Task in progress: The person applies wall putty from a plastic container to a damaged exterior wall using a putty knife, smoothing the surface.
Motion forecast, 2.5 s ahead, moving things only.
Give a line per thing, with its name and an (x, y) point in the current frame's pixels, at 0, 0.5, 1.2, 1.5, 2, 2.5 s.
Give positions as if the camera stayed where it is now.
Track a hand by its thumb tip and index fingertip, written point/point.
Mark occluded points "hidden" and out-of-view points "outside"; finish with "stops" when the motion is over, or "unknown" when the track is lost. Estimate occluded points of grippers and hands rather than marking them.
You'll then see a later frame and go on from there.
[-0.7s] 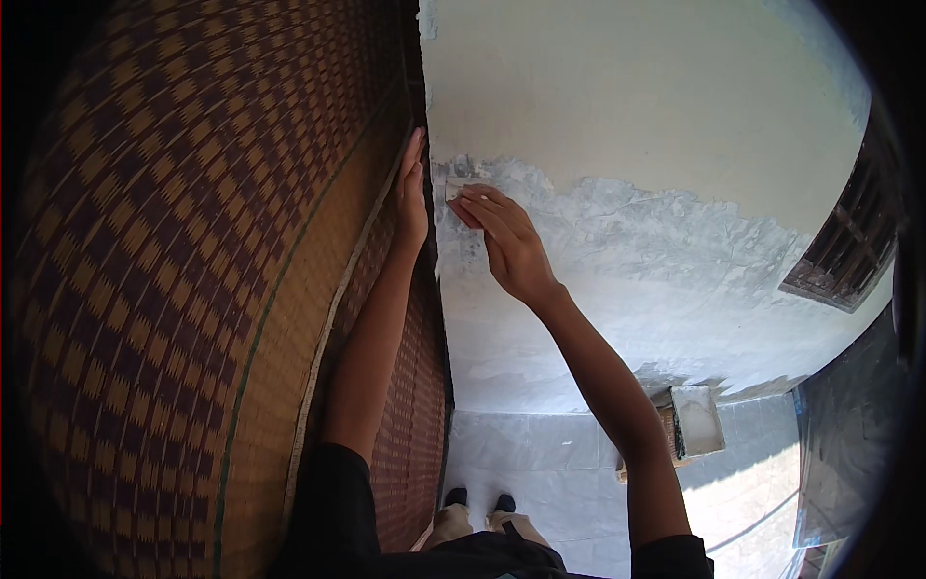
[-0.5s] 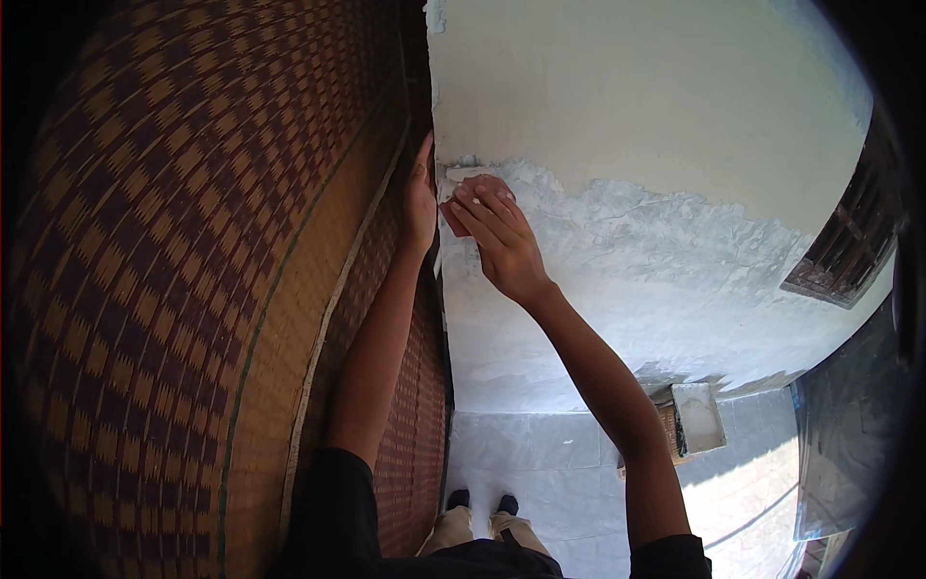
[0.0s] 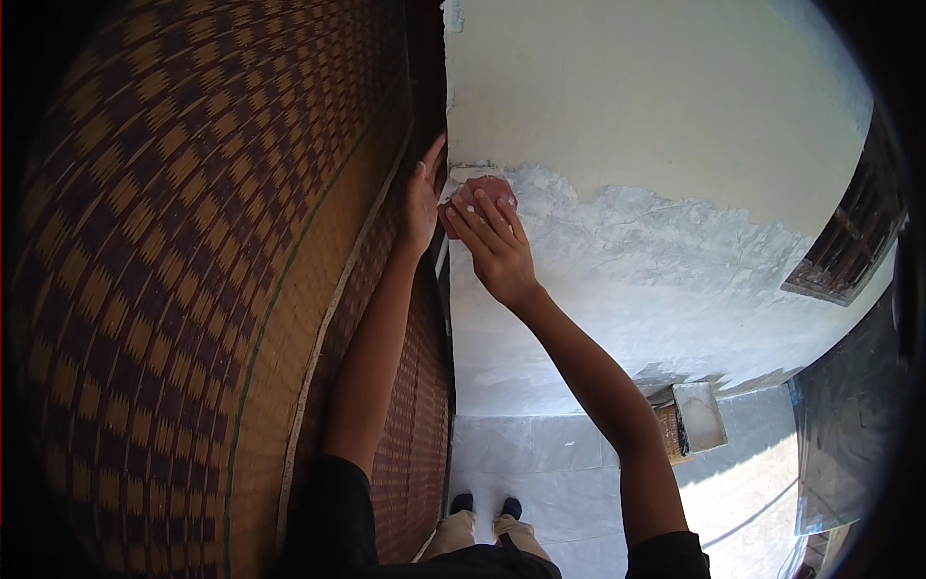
reddish plastic putty scraper: (479, 203) (482, 200) (478, 209) (477, 215) (483, 250) (491, 221)
right hand: (474, 239)/(453, 211) (476, 235)/(457, 206) (462, 240)/(450, 213) (460, 247)/(448, 220) (472, 283)/(459, 259) (501, 226)/(506, 220)

